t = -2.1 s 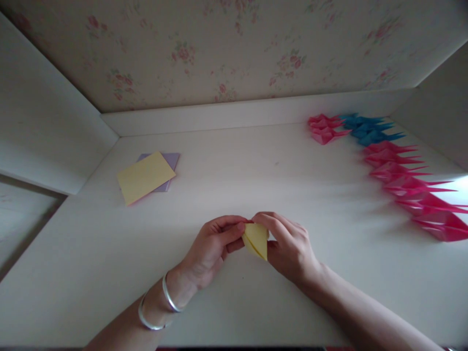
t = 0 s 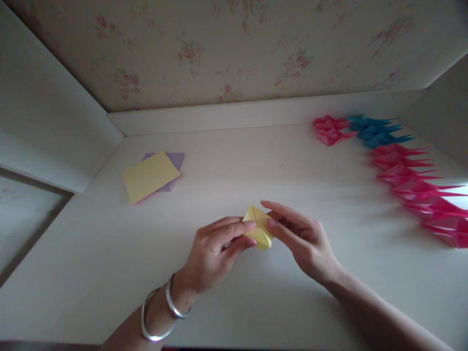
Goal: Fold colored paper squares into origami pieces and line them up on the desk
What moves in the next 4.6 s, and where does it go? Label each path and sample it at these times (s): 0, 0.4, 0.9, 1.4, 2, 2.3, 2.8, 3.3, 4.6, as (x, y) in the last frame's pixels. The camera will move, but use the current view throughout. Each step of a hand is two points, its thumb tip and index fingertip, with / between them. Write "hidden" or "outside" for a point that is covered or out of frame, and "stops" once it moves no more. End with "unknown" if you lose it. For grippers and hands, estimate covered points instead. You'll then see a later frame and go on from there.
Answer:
yellow folded origami boat: (258, 226) (256, 233) (255, 236) (255, 235) (254, 235) (251, 240) (250, 239) (253, 238) (253, 235)
left hand: (254, 241)/(259, 227) (246, 242)/(255, 236) (242, 236)/(250, 227) (244, 231)/(254, 219) (247, 230)/(254, 218) (249, 230)/(251, 216) (247, 226)/(253, 217) (252, 233)/(252, 213) (245, 225)/(249, 212)
right hand: (269, 222)/(260, 211) (265, 246)/(256, 235) (266, 233)/(265, 238) (266, 231)/(263, 221) (259, 228)/(255, 221) (254, 235)/(254, 228) (254, 233)/(252, 230) (255, 224)/(251, 228) (256, 220)/(252, 218)

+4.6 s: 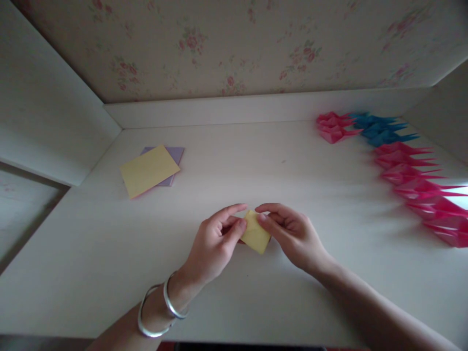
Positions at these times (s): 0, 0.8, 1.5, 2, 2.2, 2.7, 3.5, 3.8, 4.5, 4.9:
yellow folded origami boat: (254, 232) (253, 224) (248, 227) (260, 221) (260, 221) (260, 220) (258, 220) (257, 218) (253, 216) (253, 219)
left hand: (247, 221)/(250, 209) (262, 237)/(265, 213) (246, 217)/(237, 219) (245, 238)/(257, 225) (244, 237)/(256, 228) (244, 229)/(253, 225) (246, 236)/(237, 245) (247, 229)/(245, 219) (247, 227)/(256, 222) (247, 227)/(250, 210)
right hand: (258, 217)/(254, 215) (255, 240)/(243, 228) (261, 235)/(251, 228) (273, 227)/(267, 224) (271, 231)/(269, 220) (267, 234)/(268, 226) (270, 229)/(272, 231) (269, 224)/(273, 221) (261, 228)/(261, 228) (262, 226)/(260, 225)

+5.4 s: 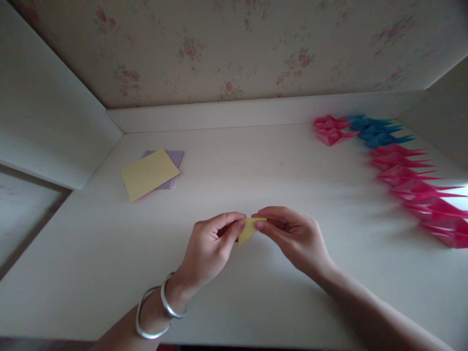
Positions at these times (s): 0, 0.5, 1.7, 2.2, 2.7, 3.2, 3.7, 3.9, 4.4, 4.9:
yellow folded origami boat: (248, 229) (247, 233) (245, 220) (245, 217) (248, 224) (243, 217) (244, 217) (241, 216) (245, 225) (252, 227)
left hand: (244, 224)/(249, 222) (244, 225)/(249, 223) (244, 228)/(244, 215) (249, 234)/(251, 227) (251, 235)/(256, 229) (245, 227)/(248, 226) (245, 223)/(250, 218) (241, 222)/(239, 201) (240, 220)/(244, 215) (251, 229)/(251, 214)
right hand: (257, 224)/(254, 219) (253, 223)/(250, 222) (264, 228)/(257, 225) (263, 229)/(257, 230) (265, 228)/(257, 230) (260, 229)/(256, 219) (262, 223)/(255, 229) (262, 224)/(256, 227) (260, 223)/(255, 223) (259, 219)/(253, 221)

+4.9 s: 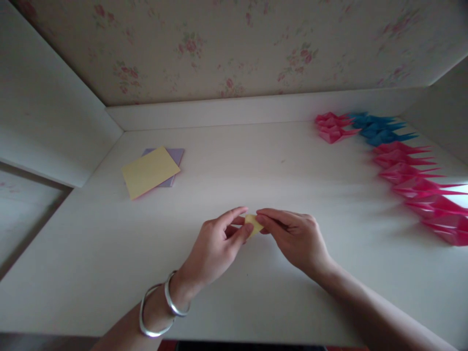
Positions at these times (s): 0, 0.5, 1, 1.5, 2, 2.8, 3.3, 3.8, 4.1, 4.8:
yellow folded origami boat: (253, 224) (250, 224) (251, 233) (248, 229) (256, 228) (257, 235) (254, 217) (248, 214) (251, 221) (254, 210)
left hand: (252, 226)/(252, 212) (255, 232)/(259, 219) (245, 230)/(257, 225) (257, 231)/(259, 245) (252, 223)/(249, 254) (256, 227)/(252, 252) (246, 218)/(250, 233) (238, 221)/(239, 209) (243, 228)/(247, 223) (230, 213)/(234, 216)
right hand: (260, 216)/(254, 219) (255, 220)/(251, 227) (253, 222)/(250, 238) (255, 223)/(253, 235) (257, 217)/(255, 228) (257, 221)/(255, 234) (262, 215)/(253, 216) (265, 216)/(263, 217) (261, 223)/(255, 215) (280, 205)/(272, 209)

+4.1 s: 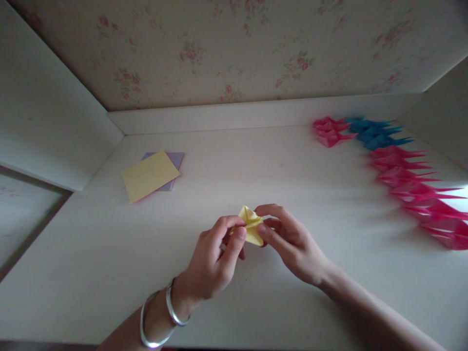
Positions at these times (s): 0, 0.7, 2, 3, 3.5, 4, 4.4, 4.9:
yellow folded origami boat: (250, 225) (253, 215) (248, 210) (248, 218) (248, 216) (252, 219) (255, 226) (254, 222)
left hand: (242, 233)/(247, 228) (229, 218)/(234, 221) (216, 205)/(216, 205) (230, 217)/(236, 211) (228, 212)/(230, 199) (234, 213)/(239, 198) (238, 216)/(239, 214) (233, 207)/(234, 206)
right hand: (260, 228)/(254, 220) (279, 210)/(271, 214) (282, 209)/(272, 210) (266, 210)/(263, 205) (268, 206)/(265, 202) (269, 217)/(261, 212) (269, 219)/(263, 217) (271, 213)/(264, 211)

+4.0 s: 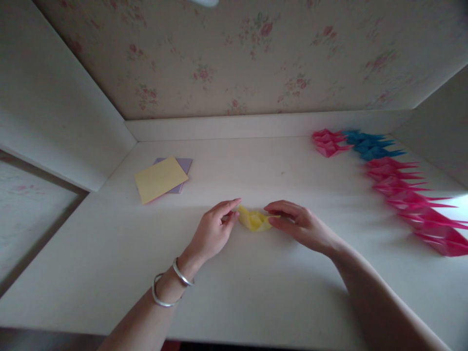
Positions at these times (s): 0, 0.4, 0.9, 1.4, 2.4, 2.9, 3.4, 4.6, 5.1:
yellow folded origami boat: (255, 219) (258, 227) (257, 223) (303, 183) (337, 166) (336, 166) (335, 168) (343, 160) (343, 160)
left hand: (238, 214)/(243, 201) (242, 217)/(243, 216) (238, 208)/(239, 208) (234, 202)/(238, 207) (238, 207)/(241, 214) (238, 208)/(241, 214) (237, 208)/(241, 215) (158, 193)/(168, 189) (154, 190)/(162, 189)
right hand: (271, 218)/(264, 214) (270, 221)/(265, 219) (272, 215)/(266, 214) (323, 183)/(318, 185) (354, 167)/(355, 162) (353, 167)/(353, 162) (360, 165)/(352, 164) (302, 221)/(293, 219) (300, 222)/(291, 221)

